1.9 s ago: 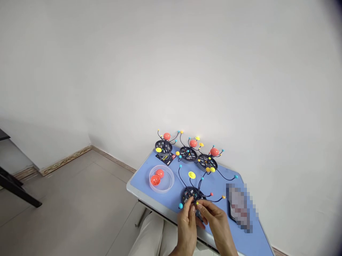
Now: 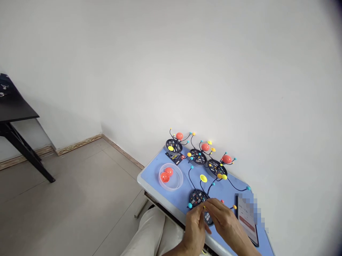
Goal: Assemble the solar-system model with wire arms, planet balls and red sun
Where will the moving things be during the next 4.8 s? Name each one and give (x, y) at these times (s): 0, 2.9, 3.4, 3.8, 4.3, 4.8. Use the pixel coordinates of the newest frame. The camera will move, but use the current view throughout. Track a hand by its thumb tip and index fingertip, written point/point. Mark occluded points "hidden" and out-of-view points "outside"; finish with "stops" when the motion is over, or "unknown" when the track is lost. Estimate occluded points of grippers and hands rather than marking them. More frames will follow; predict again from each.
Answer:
red sun half-shell: (165, 177) (164, 174) (169, 188) (184, 206) (214, 242) outside
red sun half-shell: (169, 172) (169, 172) (175, 169) (172, 168) (206, 234) (223, 251)
left hand: (210, 209)/(215, 208) (168, 164)/(168, 169) (174, 168)/(174, 165) (173, 166)/(173, 165) (208, 251)/(213, 227) outside/(227, 238)
right hand: (209, 207)/(204, 214) (162, 176)/(165, 171) (176, 191)/(174, 188) unknown

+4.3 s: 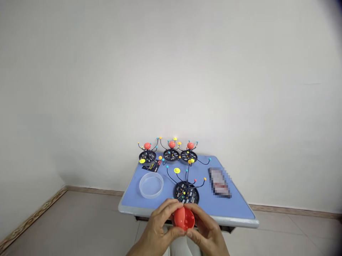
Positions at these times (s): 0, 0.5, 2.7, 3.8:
red sun half-shell: (189, 219) (208, 221) (207, 237) (200, 235)
red sun half-shell: (180, 217) (194, 220) (202, 235) (195, 234)
left hand: (184, 229)/(185, 207) (197, 232)/(196, 209) (203, 243)/(201, 221) (191, 216)/(202, 236)
right hand: (188, 229)/(184, 208) (209, 229)/(205, 205) (205, 254)/(202, 227) (204, 246)/(197, 215)

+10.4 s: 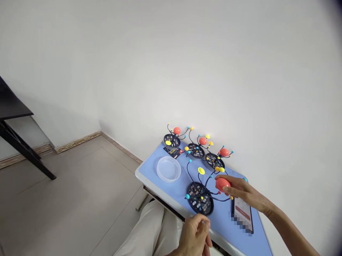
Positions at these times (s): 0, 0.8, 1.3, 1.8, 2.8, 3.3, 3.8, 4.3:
red sun half-shell: (223, 183) (223, 181) (218, 184) (214, 186) (213, 188) (212, 188) (212, 187) hidden
red sun half-shell: (222, 188) (222, 185) (217, 188) (214, 190) (212, 192) (211, 191) (211, 191) hidden
left hand: (210, 218)/(213, 228) (212, 219)/(212, 216) (212, 221)/(208, 204) (217, 222)/(205, 198) (215, 218)/(206, 197) (212, 219)/(208, 200) (196, 222)/(200, 222) (200, 217)/(201, 207)
right hand: (221, 185)/(214, 184) (223, 182)/(214, 180) (217, 187)/(210, 184) (213, 192)/(207, 187) (214, 195)/(204, 190) (212, 193)/(207, 188) (213, 195)/(208, 188) unknown

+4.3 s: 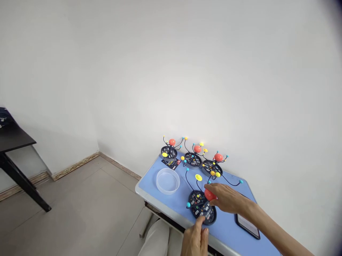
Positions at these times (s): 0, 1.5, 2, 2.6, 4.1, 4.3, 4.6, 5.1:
left hand: (203, 228)/(204, 218) (214, 198)/(209, 191) (214, 199)/(210, 192) (213, 198)/(208, 190) (215, 232)/(211, 218) (185, 219)/(183, 213) (181, 193)/(179, 198) (187, 191)/(183, 200)

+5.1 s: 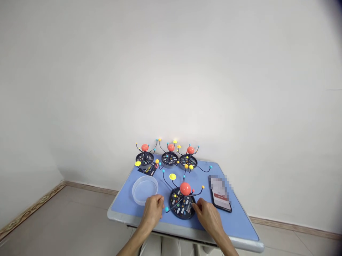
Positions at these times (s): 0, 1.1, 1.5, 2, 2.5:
small yellow planet ball: (175, 196) (178, 201) (180, 204) (181, 206) (179, 209)
red sun half-shell: (185, 187) (189, 191) (191, 193) (192, 194) (190, 196)
red sun half-shell: (185, 192) (189, 196) (190, 198) (192, 200) (190, 202)
black model base with wire arms and planets: (182, 203) (186, 208) (187, 210) (189, 213) (188, 214)
left hand: (165, 196)/(163, 206) (141, 204)/(145, 203) (155, 208)/(159, 216) (173, 208)/(176, 210) (169, 210)/(172, 210)
right hand: (196, 202)/(197, 209) (201, 205)/(199, 211) (203, 207)/(200, 212) (204, 210)/(202, 216) (203, 211)/(201, 219)

